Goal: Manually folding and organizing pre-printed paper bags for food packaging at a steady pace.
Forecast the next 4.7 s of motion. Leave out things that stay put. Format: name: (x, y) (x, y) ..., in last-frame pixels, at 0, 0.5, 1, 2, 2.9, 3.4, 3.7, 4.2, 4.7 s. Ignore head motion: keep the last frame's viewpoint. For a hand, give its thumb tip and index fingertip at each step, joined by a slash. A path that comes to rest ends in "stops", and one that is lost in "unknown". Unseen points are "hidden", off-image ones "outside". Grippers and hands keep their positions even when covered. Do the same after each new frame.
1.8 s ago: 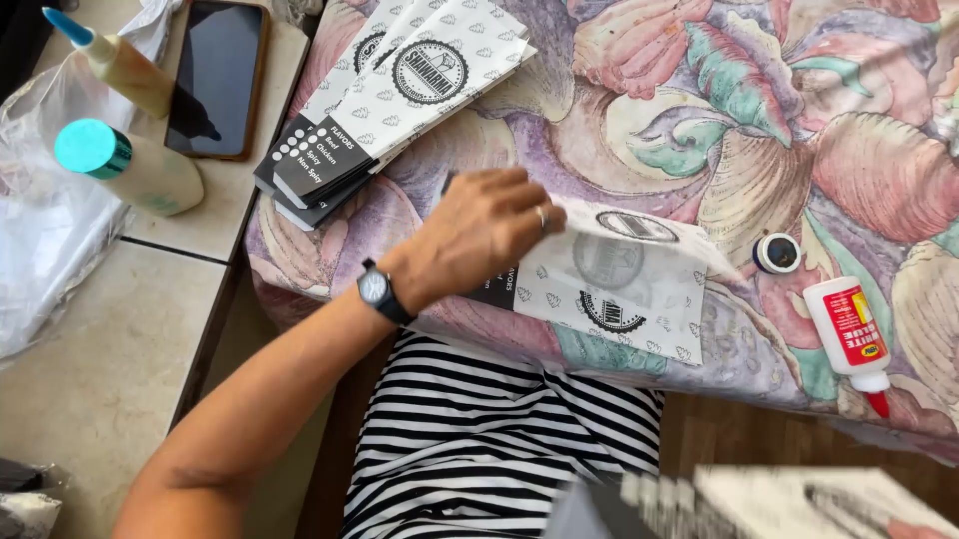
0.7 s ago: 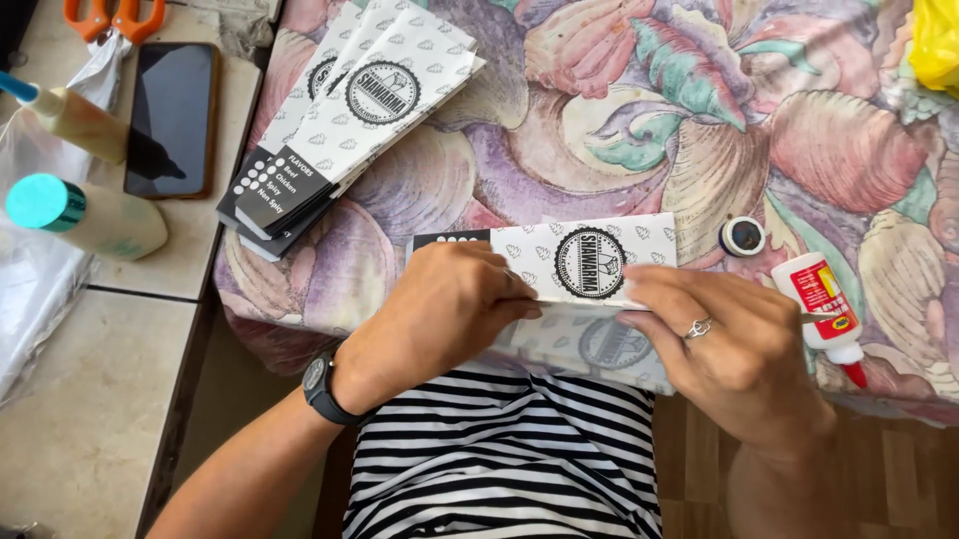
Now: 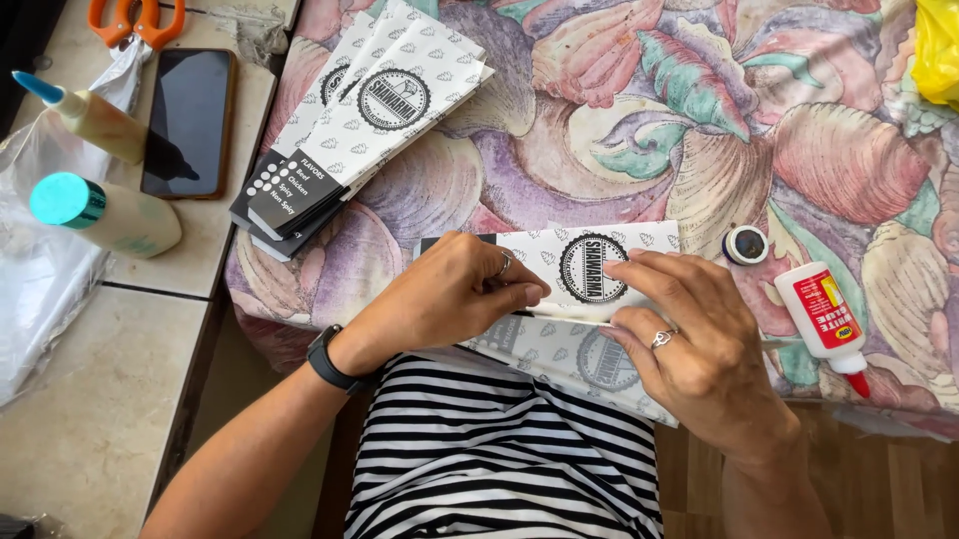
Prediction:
bunch of printed shawarma paper bags: (577, 344) (579, 349) (573, 354) (776, 281) stops
stack of folded shawarma paper bags: (554, 277) (554, 277) (554, 277) (554, 277) (554, 277) (554, 277) (554, 277) (554, 277) (568, 298)
printed shawarma paper bag: hidden hidden hidden (562, 249) (578, 268) (567, 267) stops
left hand: (543, 295)/(540, 302) (545, 306)/(532, 312) (551, 320)/(539, 315) (516, 271)/(519, 249) (489, 308)/(493, 260) (499, 340)/(499, 304) (509, 345)/(501, 300) (450, 333)/(448, 318) (507, 330)/(536, 235)
right hand: (605, 312)/(622, 316) (599, 311)/(613, 302) (596, 327)/(618, 318) (833, 282)/(851, 276) (532, 359)/(539, 315) (520, 358)/(533, 307) (523, 369)/(534, 313) (628, 376)/(649, 325) (618, 361)/(591, 234)

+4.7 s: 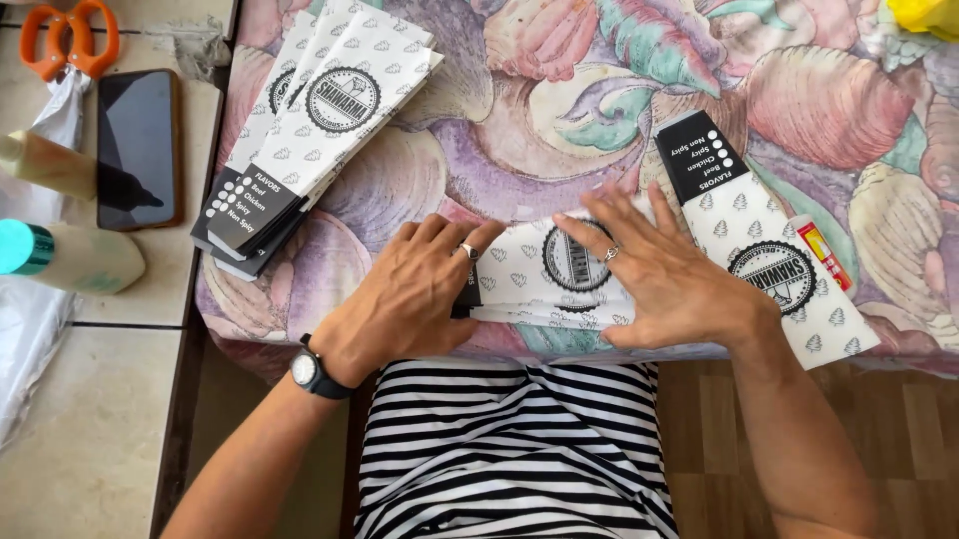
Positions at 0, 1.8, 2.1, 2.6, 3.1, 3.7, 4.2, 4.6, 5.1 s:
bunch of printed shawarma paper bags: (754, 243) (870, 271) (646, 325) (544, 308) (723, 489) (549, 353) (537, 365) (571, 394) (617, 433)
stack of folded shawarma paper bags: (539, 284) (516, 310) stops
printed shawarma paper bag: hidden hidden hidden (553, 253) (536, 269) (525, 265) (525, 265) hidden hidden
printed shawarma paper bag: hidden hidden hidden hidden hidden hidden (556, 309) (539, 257) (539, 273)
left hand: (484, 323)/(501, 223) (718, 342)/(715, 222) (562, 284)/(549, 288) (525, 258)/(517, 254) (506, 233)/(491, 241) (525, 327)/(518, 331) (528, 316)/(517, 312) (489, 213)/(473, 220) (518, 319)/(479, 296)
right hand: (602, 341)/(558, 215) (958, 352)/(858, 278) (675, 239)/(644, 268) (577, 272)/(592, 262) (773, 504)/(733, 471) (571, 335)/(570, 313) (582, 333)/(603, 339) unknown

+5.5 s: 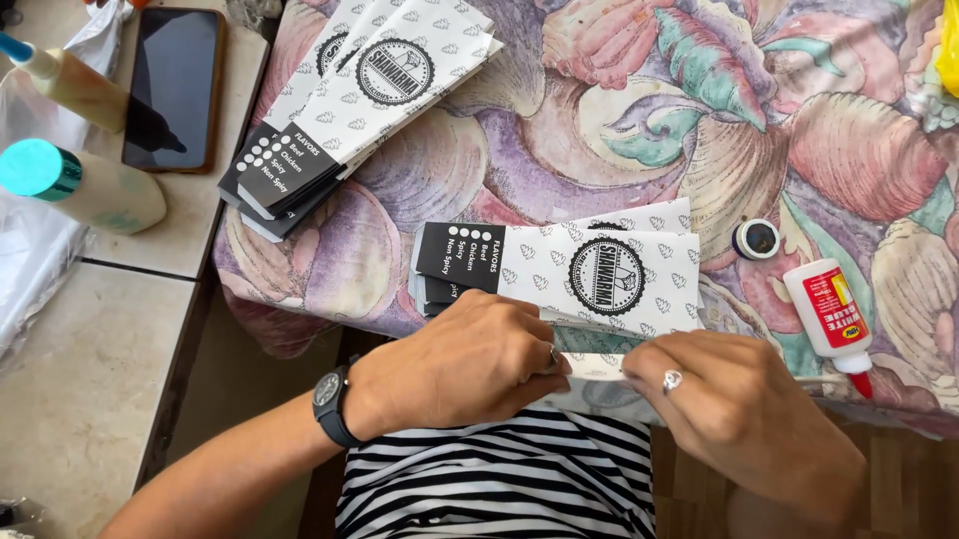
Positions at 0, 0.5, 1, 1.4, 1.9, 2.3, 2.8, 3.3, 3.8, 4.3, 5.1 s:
bunch of printed shawarma paper bags: (596, 377) (595, 378) (645, 475) (611, 423) (588, 362) (579, 380) (660, 460) (612, 340) (588, 361) (629, 428) (601, 335)
printed shawarma paper bag: hidden (600, 348) (586, 237) (566, 249) (561, 248) (561, 248) hidden hidden hidden hidden hidden
printed shawarma paper bag: hidden hidden hidden hidden hidden (588, 329) (564, 257) (560, 233) (560, 233) hidden hidden
printed shawarma paper bag: hidden hidden hidden hidden hidden hidden hidden hidden (611, 314) (569, 208) (542, 220)
left hand: (573, 391)/(532, 374) (576, 384)/(557, 374) (535, 219)/(520, 225) (549, 300)/(526, 273) (549, 333)/(540, 333) (556, 338)/(551, 334) (514, 216)/(502, 229) (567, 356)/(547, 344) (569, 347)/(558, 331) (503, 161)/(488, 167) (560, 336)/(527, 338)
right hand: (641, 359)/(642, 377) (614, 360)/(632, 346) outside/(645, 511) (664, 410)/(669, 425) (615, 349)/(630, 328) (609, 359)/(639, 352) (668, 510)/(661, 492) (636, 350)/(645, 364) (616, 341)/(626, 323) (661, 527)/(649, 495) (632, 332)/(623, 329)

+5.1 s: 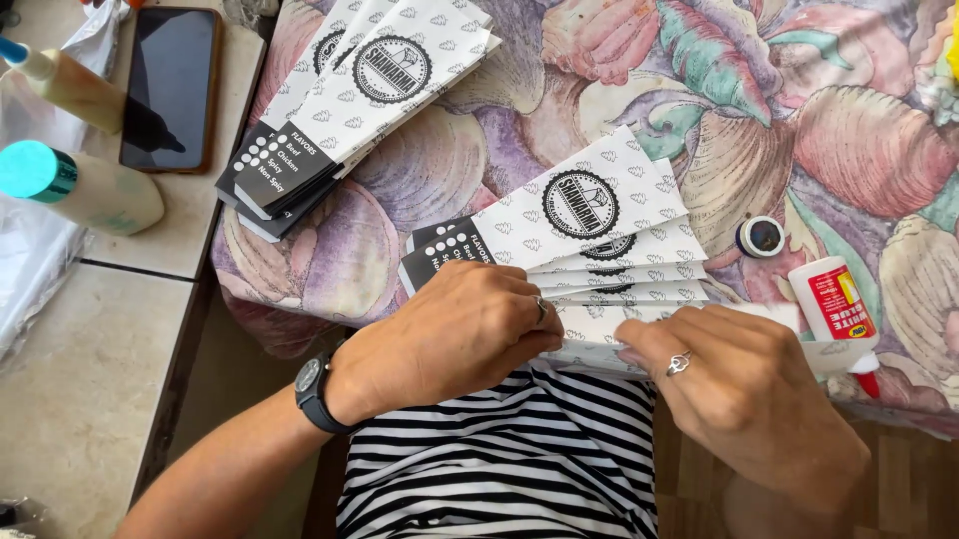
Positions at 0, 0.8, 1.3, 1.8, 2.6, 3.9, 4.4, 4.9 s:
bunch of printed shawarma paper bags: (602, 337) (620, 424) (709, 366) (562, 215) hidden hidden hidden hidden
stack of folded shawarma paper bags: (577, 277) (577, 277) (577, 277) (550, 279) (564, 253) (569, 257) stops
printed shawarma paper bag: hidden (577, 194) (558, 235) hidden hidden hidden hidden hidden
left hand: (561, 338)/(528, 340) (492, 155)/(475, 158) (510, 268)/(504, 251) (502, 301)/(500, 202) (497, 279)/(504, 228) (520, 284)/(508, 269) (522, 284)/(504, 274) (519, 238)/(506, 248)
right hand: (634, 335)/(625, 331) (670, 520)/(645, 472) (826, 431)/(831, 363) (566, 270)/(567, 237) (604, 282)/(592, 285) (579, 284)/(585, 290) (579, 283)/(582, 287) (581, 278)/(572, 273)

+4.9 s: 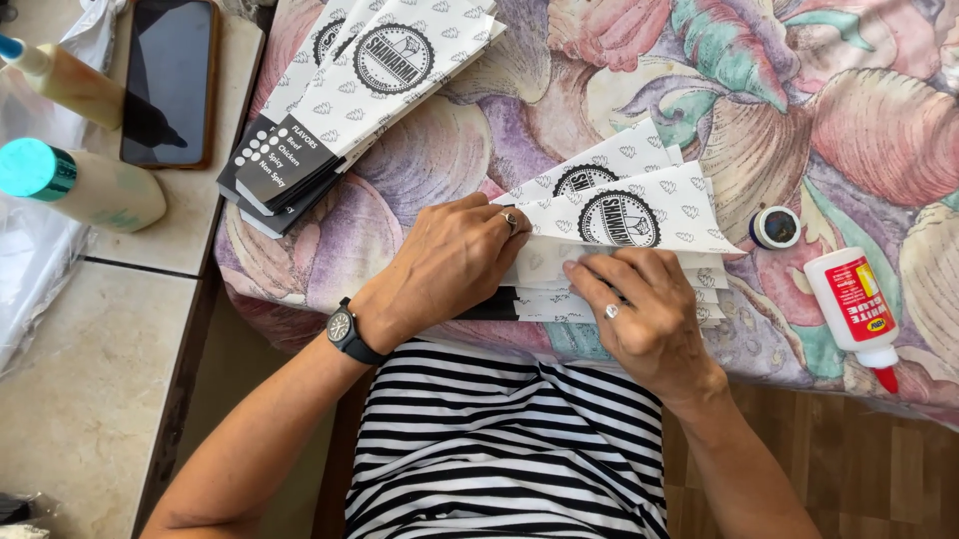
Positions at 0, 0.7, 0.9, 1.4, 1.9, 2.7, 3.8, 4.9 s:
stack of folded shawarma paper bags: (569, 262) (571, 281) (571, 281) (571, 281) (550, 268) (556, 275) (574, 265) (579, 264)
left hand: (515, 237)/(502, 246) (504, 275)/(501, 268) (480, 279)/(489, 270) (490, 291)/(505, 295) (521, 353)/(524, 171) (510, 320)/(540, 215) (549, 328)/(545, 233) (539, 304)/(550, 235)
right hand: (579, 276)/(570, 271) (614, 275)/(617, 270) (705, 279)/(713, 261) (725, 217)/(695, 194) (578, 317)/(536, 172) (635, 338)/(597, 218) (590, 326)/(591, 323) (555, 345)/(573, 295)

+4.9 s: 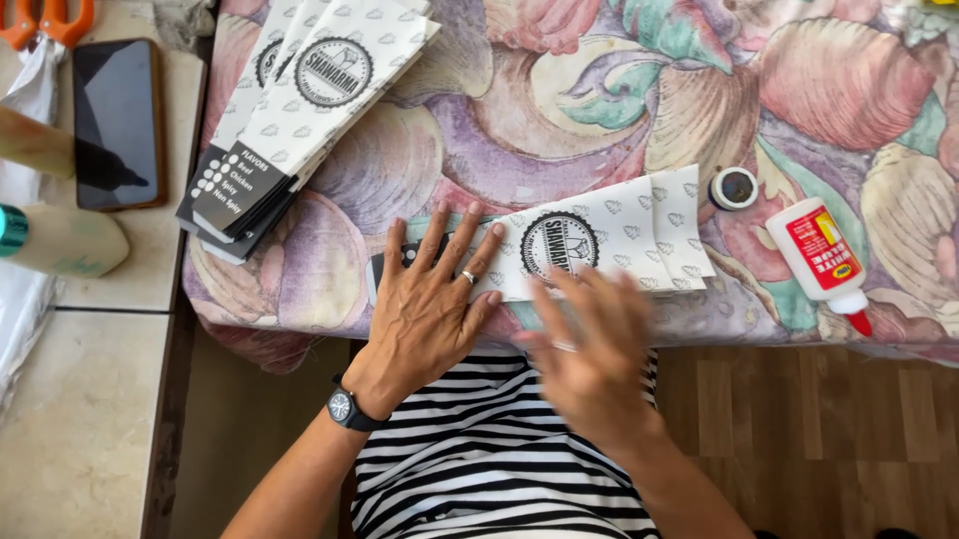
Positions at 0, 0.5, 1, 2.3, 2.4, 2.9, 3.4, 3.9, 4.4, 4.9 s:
second bunch of printed shawarma paper bags: (309, 105) (309, 105) (309, 105) (306, 106) (306, 110) (487, 83) (537, 292) (661, 493) (602, 421) (563, 373)
printed shawarma paper bag: hidden hidden hidden hidden hidden hidden (561, 237) (523, 207) (524, 248) (523, 241)
left hand: (500, 295)/(502, 226) (505, 318)/(496, 240) (505, 323)/(497, 204) (334, 153)/(305, 139) (325, 149)/(304, 146) (393, 110)/(392, 129) (534, 250)/(506, 260) (494, 188)/(475, 200) (520, 298)/(503, 279) (485, 283)/(464, 306)
right hand: (518, 334)/(530, 282) (659, 296)/(686, 244) (660, 252)/(689, 211) (632, 291)/(656, 199) (641, 289)/(656, 204) (686, 225)/(721, 169) (599, 240)/(615, 251) outside/(692, 474) (666, 436)/(657, 422) (622, 370)/(617, 369)

